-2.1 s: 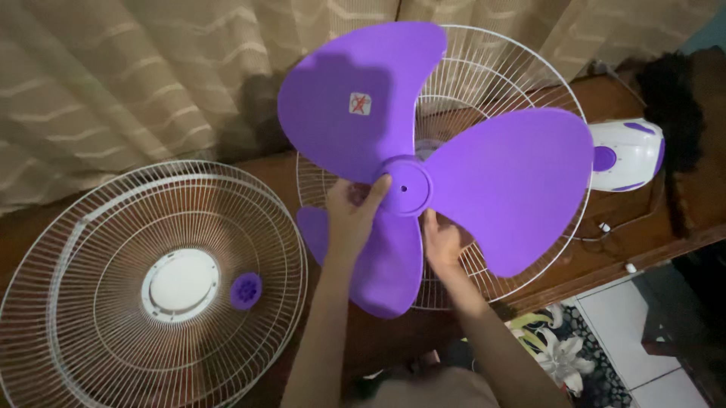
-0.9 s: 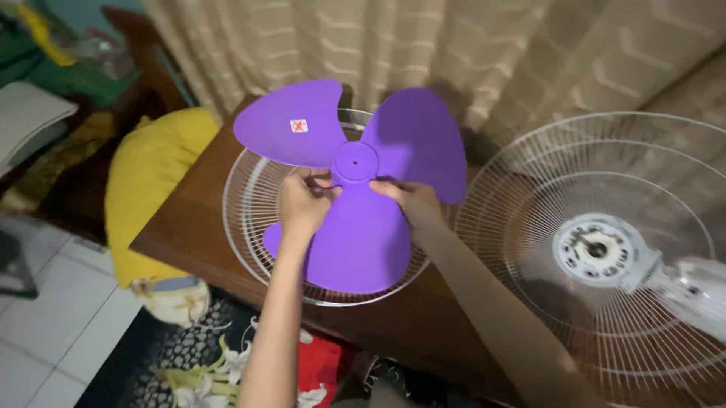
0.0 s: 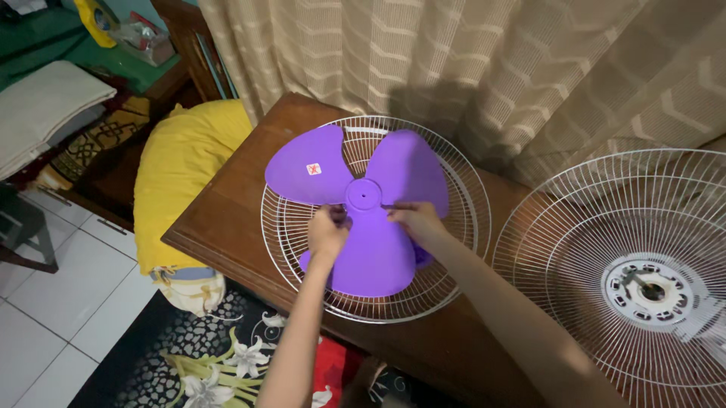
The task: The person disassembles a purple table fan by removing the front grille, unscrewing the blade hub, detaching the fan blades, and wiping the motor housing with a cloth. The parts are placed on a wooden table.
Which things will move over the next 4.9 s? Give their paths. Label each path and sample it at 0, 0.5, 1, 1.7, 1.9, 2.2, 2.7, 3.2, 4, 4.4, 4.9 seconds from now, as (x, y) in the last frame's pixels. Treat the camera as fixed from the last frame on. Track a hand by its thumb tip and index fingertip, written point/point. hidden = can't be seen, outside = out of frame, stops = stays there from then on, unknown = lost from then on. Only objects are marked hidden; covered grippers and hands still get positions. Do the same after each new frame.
purple three-blade fan propeller: (363, 195) (377, 206) stops
white wire rear grille with open hub: (649, 291) (649, 291) (649, 291) (649, 291) (641, 323) (639, 326) (653, 328) (660, 325) (679, 325) (688, 329) (686, 332)
white plastic lock nut: (651, 291) (651, 291) (651, 291) (673, 320) (669, 322) (668, 323) (678, 327) (688, 325) (677, 332) (680, 341) (687, 338)
white and purple fan motor body: (706, 322) (706, 322) (706, 322) (706, 322) (706, 322) (706, 322) outside outside outside outside outside
left hand: (349, 220)/(341, 211) (445, 228)/(439, 205) (611, 330)/(650, 266) (659, 253)/(667, 169) (627, 224)/(639, 170) (624, 224)/(630, 178) (612, 231)/(590, 204) (597, 240)/(572, 216) (625, 235)/(599, 212) (631, 239)/(605, 209) (629, 240)/(613, 179)
right hand: (391, 217)/(391, 207) (442, 227)/(445, 204) (668, 328)/(708, 299) (649, 338)/(688, 310) (645, 334)/(683, 314) (640, 326)/(685, 325) (644, 315)/(701, 338) (663, 305)/(717, 345) (648, 328)/(707, 351) (673, 333)/(716, 337) (677, 360)/(709, 313)

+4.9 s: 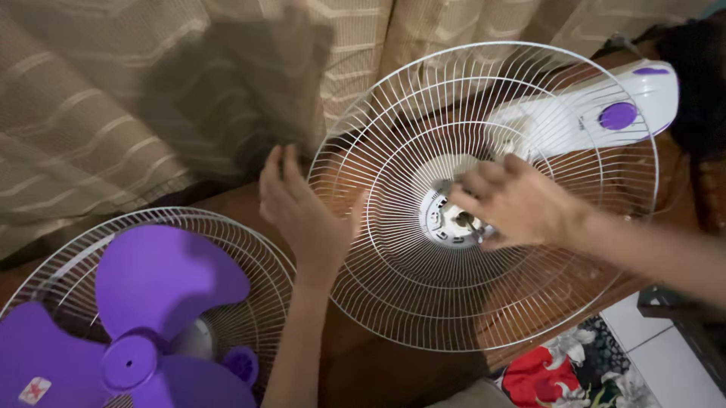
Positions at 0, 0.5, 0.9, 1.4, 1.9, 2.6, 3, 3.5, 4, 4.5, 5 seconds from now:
left hand: (361, 184)/(292, 150) (435, 257)/(458, 178) (434, 254)/(456, 180) (435, 256)/(456, 182) (439, 252)/(462, 185) (443, 252)/(462, 183) (441, 254)/(459, 183) (446, 245)/(456, 180) (440, 248)/(456, 182) (446, 249)/(461, 181) (444, 233)/(460, 183)
right hand: (469, 240)/(458, 186) (434, 227)/(480, 209) (451, 230)/(469, 190) (480, 255)/(467, 188) (464, 240)/(456, 196) (451, 235)/(456, 197) (447, 238)/(478, 183) (470, 241)/(449, 202) (464, 234)/(452, 198) (444, 234)/(464, 191) (438, 245)/(480, 193)

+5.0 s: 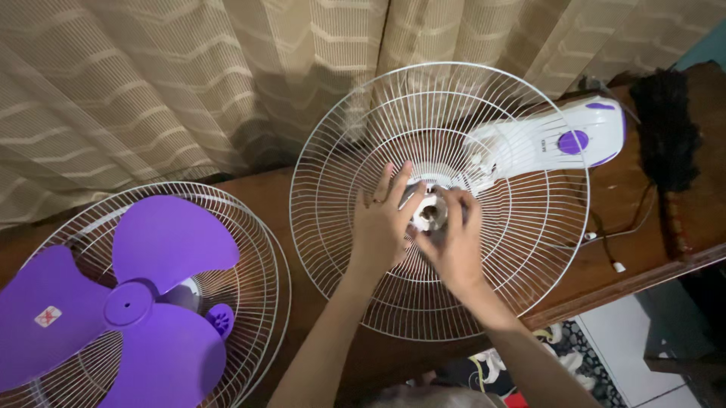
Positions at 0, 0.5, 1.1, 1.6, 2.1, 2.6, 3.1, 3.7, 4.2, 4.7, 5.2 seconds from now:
white wire rear grille with open hub: (427, 211) (430, 208) (432, 207) (432, 207) (431, 205) (433, 204) (433, 205) (434, 207) (435, 209) (437, 223) (433, 228)
white plastic lock nut: (429, 213) (433, 211) (432, 211) (432, 211) (431, 211) (432, 211) (433, 211) (432, 212) (431, 214) (428, 221) (421, 230)
left hand: (413, 227)/(425, 181) (415, 243)/(424, 185) (417, 244)/(419, 182) (416, 245)/(422, 185) (416, 239)/(422, 183) (414, 238)/(421, 181) (419, 245)/(420, 186) (418, 244)/(417, 184) (421, 240)/(417, 185) (413, 240)/(412, 195) (407, 254)/(401, 207)
right hand: (405, 237)/(444, 192) (420, 237)/(428, 200) (417, 234)/(438, 182) (441, 234)/(422, 205) (432, 232)/(436, 193) (421, 230)/(441, 191) (421, 230)/(448, 188) (419, 235)/(453, 187) (436, 240)/(431, 200) (432, 243)/(423, 209) (430, 255)/(420, 215)

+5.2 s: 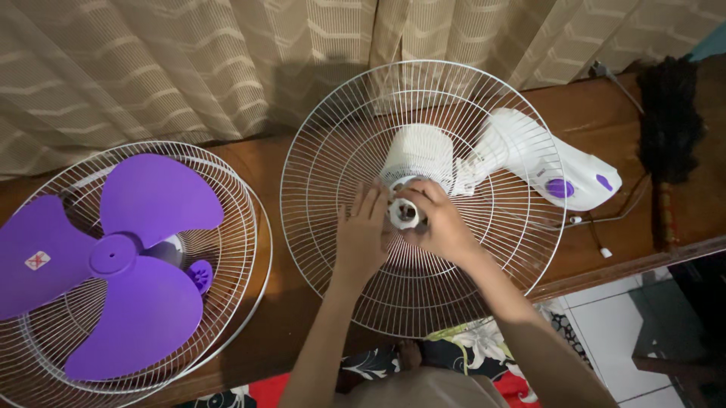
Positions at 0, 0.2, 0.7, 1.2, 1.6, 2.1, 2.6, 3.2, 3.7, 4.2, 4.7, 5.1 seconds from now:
white wire rear grille with open hub: (413, 211) (412, 209) (405, 214) (405, 214) (405, 214) (405, 214) (405, 214) (413, 215) (417, 222) (415, 225) (346, 213) (153, 240)
white plastic lock nut: (404, 213) (400, 222) (397, 231) (315, 243) (226, 255) (235, 258) (205, 243) stops
left hand: (386, 235)/(383, 187) (391, 231)/(386, 198) (380, 245)/(380, 215) (300, 262)/(288, 243) (193, 283)/(185, 270) (205, 290)/(211, 267) (304, 227)/(274, 204) (291, 228)/(292, 213) (290, 239)/(290, 222) (285, 246)/(284, 226) (180, 274)/(171, 250) outside
right hand: (407, 236)/(400, 195) (403, 243)/(393, 203) (395, 255)/(389, 213) (307, 259)/(299, 230) (217, 263)/(202, 254) (226, 264)/(219, 258) (490, 243)/(523, 214) (539, 258)/(554, 238) (540, 254)/(551, 235) (543, 251)/(549, 232) (498, 211)/(493, 194) (298, 173)/(297, 162)

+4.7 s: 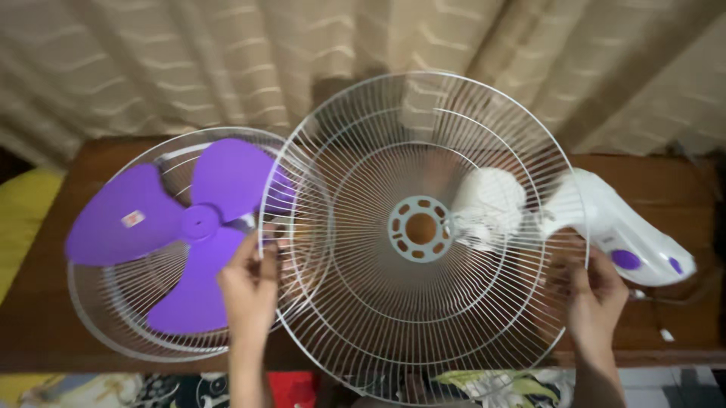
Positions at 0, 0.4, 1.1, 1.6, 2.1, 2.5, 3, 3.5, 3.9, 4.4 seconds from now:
white wire rear grille with open hub: (420, 229) (244, 214) (182, 226) (190, 228) stops
white and purple fan motor body: (569, 204) (569, 204) (569, 204) (569, 204) (569, 204) (569, 204) (550, 215) (545, 217) (541, 238) (531, 221)
left hand: (272, 248)/(266, 225) (44, 304)/(36, 283) (22, 309)/(20, 306) (72, 317)/(9, 308) (243, 271)/(217, 239) (426, 269)/(419, 237) (452, 255)/(455, 266) (444, 252)/(437, 254) (431, 229)/(424, 242) (428, 193)/(420, 205)
right hand: (574, 260)/(570, 242) (387, 182)/(386, 172) (285, 175)/(285, 169) (284, 177)/(285, 160) (353, 224)/(345, 200) (516, 246)/(508, 218) (528, 241)/(516, 210) (518, 247)/(517, 215) (505, 246)/(506, 220) (498, 237)/(494, 206)

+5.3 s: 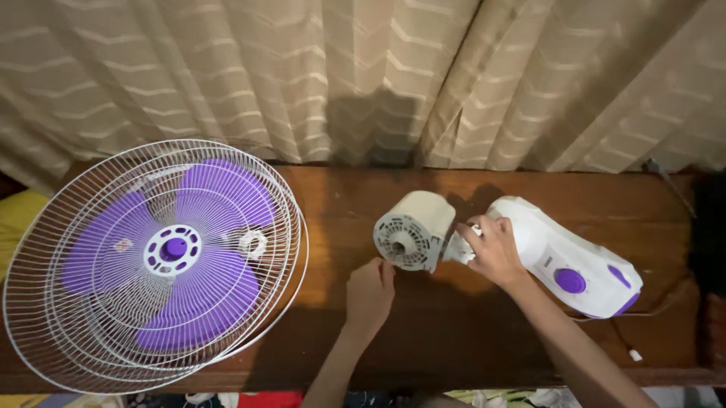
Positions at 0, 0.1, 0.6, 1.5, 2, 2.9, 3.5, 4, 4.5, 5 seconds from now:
white wire rear grille with open hub: (172, 250) (172, 250) (172, 250) (161, 246) (181, 240) (425, 270) (404, 270) (401, 270) (402, 271) (414, 272)
white and purple fan motor body: (505, 236) (498, 231) (503, 224) (496, 218) (496, 218) (496, 218) (496, 218) (496, 218) (496, 218) (504, 215)
left hand: (388, 259)/(388, 272) (384, 264)/(385, 275) (384, 272)/(378, 278) (43, 344)/(30, 343) (53, 361)/(62, 353) (320, 332)/(318, 318) (320, 343)/(309, 323) (306, 330)/(302, 315) (307, 329)/(305, 313) (308, 326)/(304, 308)
right hand: (466, 255)/(457, 227) (469, 251)/(454, 225) (471, 249)/(450, 225) (251, 241)/(272, 224) (288, 242)/(296, 223) (539, 319)/(551, 307) (528, 295)/(537, 281) (418, 283)/(415, 276) (402, 278)/(395, 275) (420, 273)/(411, 276)

